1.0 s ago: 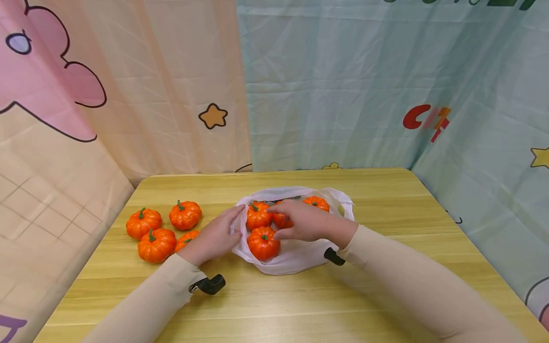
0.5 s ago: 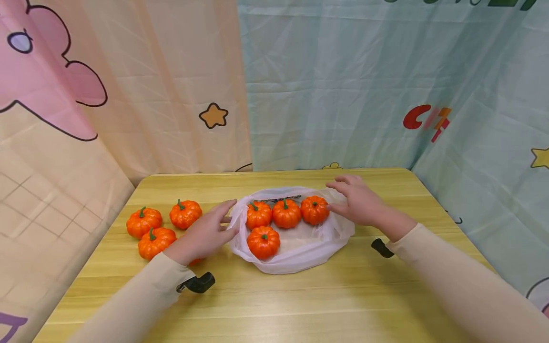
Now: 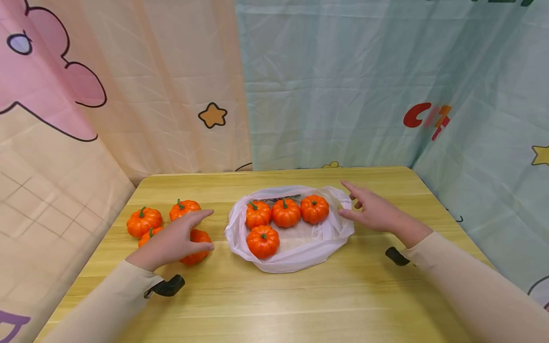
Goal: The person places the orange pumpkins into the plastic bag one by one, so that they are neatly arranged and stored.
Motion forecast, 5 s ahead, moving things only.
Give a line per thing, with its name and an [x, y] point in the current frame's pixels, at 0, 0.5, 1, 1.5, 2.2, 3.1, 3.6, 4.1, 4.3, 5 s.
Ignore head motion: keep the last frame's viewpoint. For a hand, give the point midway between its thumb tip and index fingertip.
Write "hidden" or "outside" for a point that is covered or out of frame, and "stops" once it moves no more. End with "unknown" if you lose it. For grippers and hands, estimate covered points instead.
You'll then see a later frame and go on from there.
small orange pumpkin: [196, 247] [196, 244] [197, 245] [197, 245] [198, 243] [248, 211] [287, 216] [295, 228] [295, 230] [293, 234]
left hand: [210, 229] [202, 243] [202, 247] [203, 247] [203, 244] [249, 209] [289, 220] [297, 229] [298, 231] [295, 235]
right hand: [339, 197] [337, 202] [336, 206] [338, 207] [340, 212] [339, 215] stops

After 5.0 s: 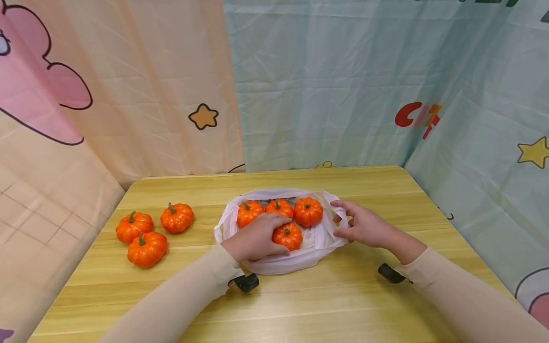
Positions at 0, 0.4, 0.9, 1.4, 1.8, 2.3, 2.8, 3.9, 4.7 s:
left hand: [289, 237] [290, 238] [288, 235] [285, 236] [285, 236] [285, 236] [284, 235] [185, 230] [156, 245]

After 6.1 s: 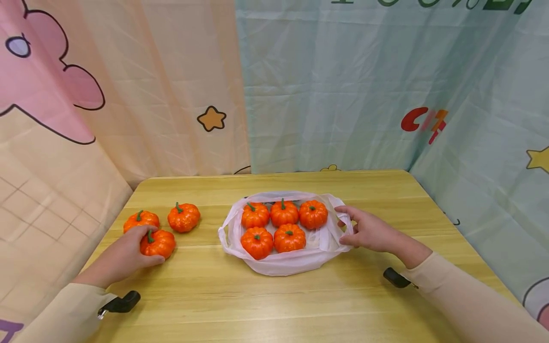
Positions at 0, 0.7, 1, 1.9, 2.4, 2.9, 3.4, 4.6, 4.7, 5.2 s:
small orange pumpkin: [158, 245] [158, 245] [158, 245] [194, 223] [258, 213] [291, 216] [311, 219] [323, 234] stops
left hand: [157, 247] [157, 247] [157, 247] [194, 225] [258, 214] [293, 218] [312, 221] [324, 233] [324, 234] [326, 238]

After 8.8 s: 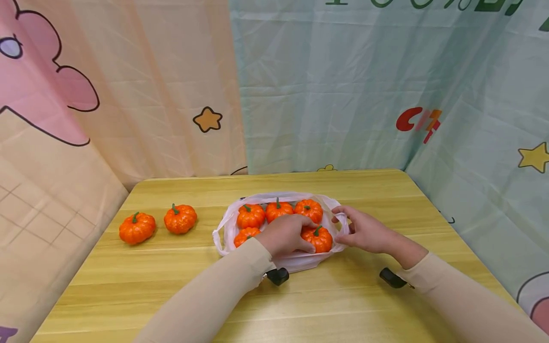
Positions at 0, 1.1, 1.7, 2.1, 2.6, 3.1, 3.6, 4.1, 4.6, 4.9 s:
left hand: [316, 241] [314, 240] [311, 239] [306, 235] [254, 209] [175, 203] [139, 213] [137, 224] stops

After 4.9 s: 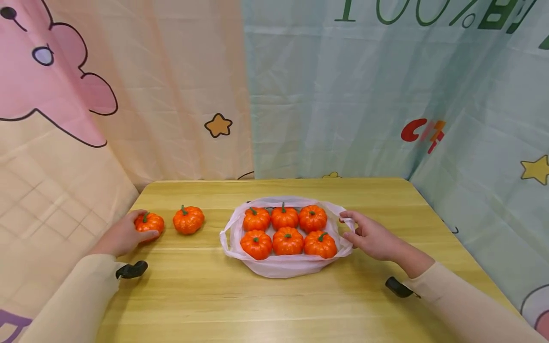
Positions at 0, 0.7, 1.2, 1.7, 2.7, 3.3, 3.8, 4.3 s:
small orange pumpkin: [149, 226] [149, 226] [149, 226] [150, 224] [180, 198] [228, 202] [257, 212] [268, 220]
left hand: [147, 223] [148, 223] [148, 224] [148, 223] [182, 195] [231, 201] [261, 210] [272, 218]

